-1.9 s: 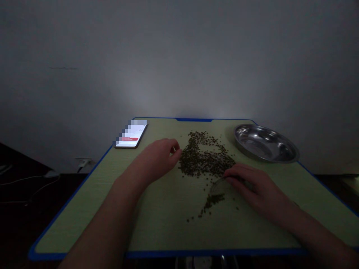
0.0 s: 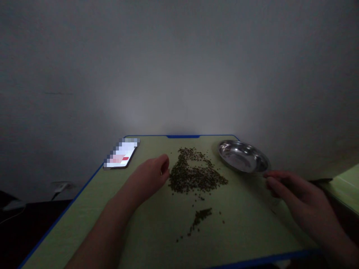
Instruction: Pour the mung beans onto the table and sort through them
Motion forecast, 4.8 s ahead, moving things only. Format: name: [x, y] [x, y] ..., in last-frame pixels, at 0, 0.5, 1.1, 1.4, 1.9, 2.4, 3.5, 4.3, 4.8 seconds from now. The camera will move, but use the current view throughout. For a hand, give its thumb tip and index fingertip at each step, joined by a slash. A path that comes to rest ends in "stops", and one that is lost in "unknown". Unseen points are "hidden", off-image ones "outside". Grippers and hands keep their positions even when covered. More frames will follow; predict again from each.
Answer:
clear plastic scraper: [260, 181] [277, 194] [222, 201] [215, 200] [212, 207] [212, 207] [215, 201] [211, 210] [211, 205]
right hand: [268, 179]/[266, 177] [283, 191]/[280, 194] [229, 195]/[226, 199] [221, 195]/[218, 198] [220, 199]/[217, 203] [219, 199]/[216, 203] [224, 197]/[219, 199] [219, 204]/[212, 205] [220, 198]/[212, 198]

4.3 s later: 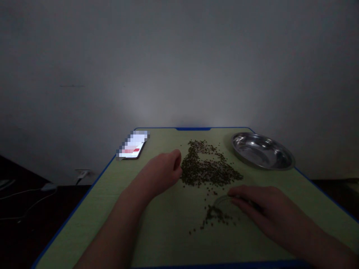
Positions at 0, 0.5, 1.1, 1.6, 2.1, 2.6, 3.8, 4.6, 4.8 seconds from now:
clear plastic scraper: [225, 205] [224, 199] [225, 204] [227, 199] [228, 199] [228, 195] [219, 206] [215, 206] [213, 209]
right hand: [234, 199]/[225, 199] [235, 194]/[225, 193] [235, 199]/[227, 198] [239, 194]/[230, 194] [238, 193]/[229, 192] [238, 191]/[229, 188] [226, 199]/[220, 203] [222, 198]/[220, 201] [218, 200]/[221, 204]

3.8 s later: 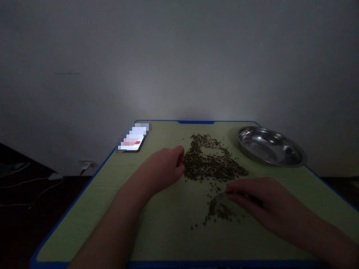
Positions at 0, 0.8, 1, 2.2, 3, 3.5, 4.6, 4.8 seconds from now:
clear plastic scraper: [223, 203] [219, 202] [217, 205] [218, 197] [212, 194] [217, 200] [219, 203] [218, 203]
right hand: [231, 196]/[224, 199] [227, 195]/[224, 197] [222, 197]/[225, 200] [222, 189]/[220, 193] [219, 186]/[215, 187] [222, 194]/[217, 194] [224, 194]/[221, 197] [224, 196]/[227, 202]

